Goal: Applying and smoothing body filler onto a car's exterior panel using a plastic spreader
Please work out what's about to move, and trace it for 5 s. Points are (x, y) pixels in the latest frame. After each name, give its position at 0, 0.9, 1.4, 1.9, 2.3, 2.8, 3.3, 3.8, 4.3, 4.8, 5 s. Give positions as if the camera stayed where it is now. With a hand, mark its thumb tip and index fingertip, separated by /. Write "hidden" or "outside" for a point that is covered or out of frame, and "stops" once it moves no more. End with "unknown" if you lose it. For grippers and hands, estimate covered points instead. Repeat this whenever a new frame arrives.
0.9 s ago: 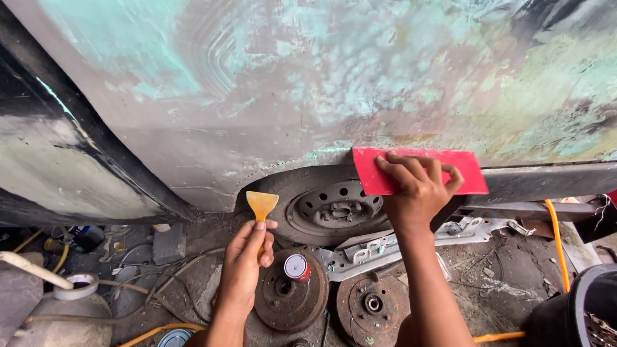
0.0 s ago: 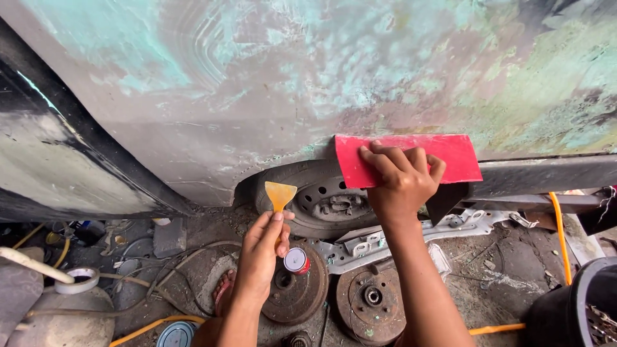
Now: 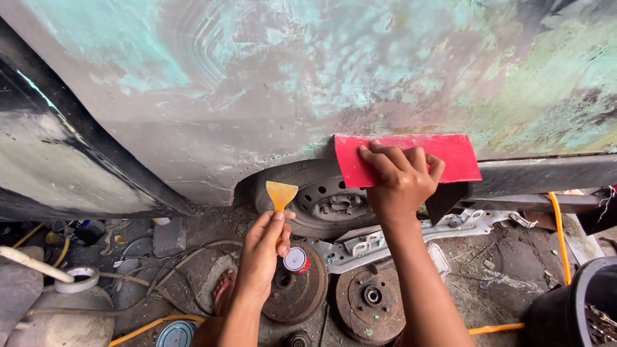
red rectangular plastic spreader: (408, 160) (392, 145) (380, 158) (384, 161) (367, 189) (392, 192) (390, 199) (354, 218) (364, 218) (361, 229) (357, 232)
small yellow plastic scraper: (281, 197) (271, 195) (268, 199) (273, 202) (291, 206) (329, 223) (337, 227) (323, 221) (327, 218) (327, 214) (323, 212)
left hand: (279, 217)/(294, 217) (269, 214)/(284, 216) (266, 220)/(282, 219) (272, 222)/(286, 222) (282, 224)/(299, 225) (317, 235)/(326, 245) (327, 236)/(331, 254) (315, 234)/(324, 255) (316, 229)/(325, 247) stops
right hand: (374, 144)/(363, 147) (353, 138)/(340, 134) (347, 150)/(335, 153) (348, 159)/(339, 161) (357, 199)/(360, 188) (400, 180)/(405, 174) (393, 187)/(400, 178) (347, 204)/(356, 203) (356, 198)/(367, 194) (348, 211)/(360, 208) (342, 213)/(354, 209)

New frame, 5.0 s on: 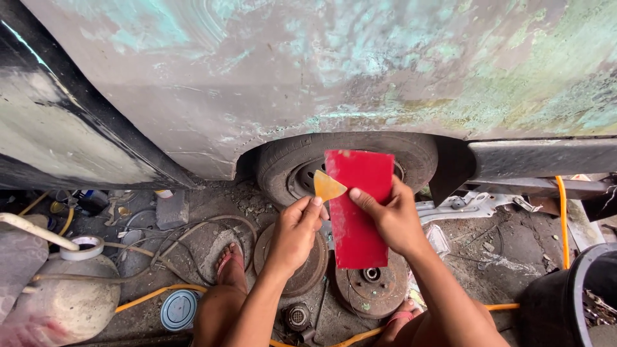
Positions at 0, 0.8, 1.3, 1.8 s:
red rectangular plastic spreader: (360, 208) (351, 216) (358, 214) (387, 203)
left hand: (317, 201)/(326, 220) (307, 197)/(320, 216) (308, 195)/(321, 215) (303, 197)/(320, 209)
right hand: (345, 189)/(358, 185) (333, 199)/(343, 196) (340, 203)/(349, 198) (385, 176)/(388, 173)

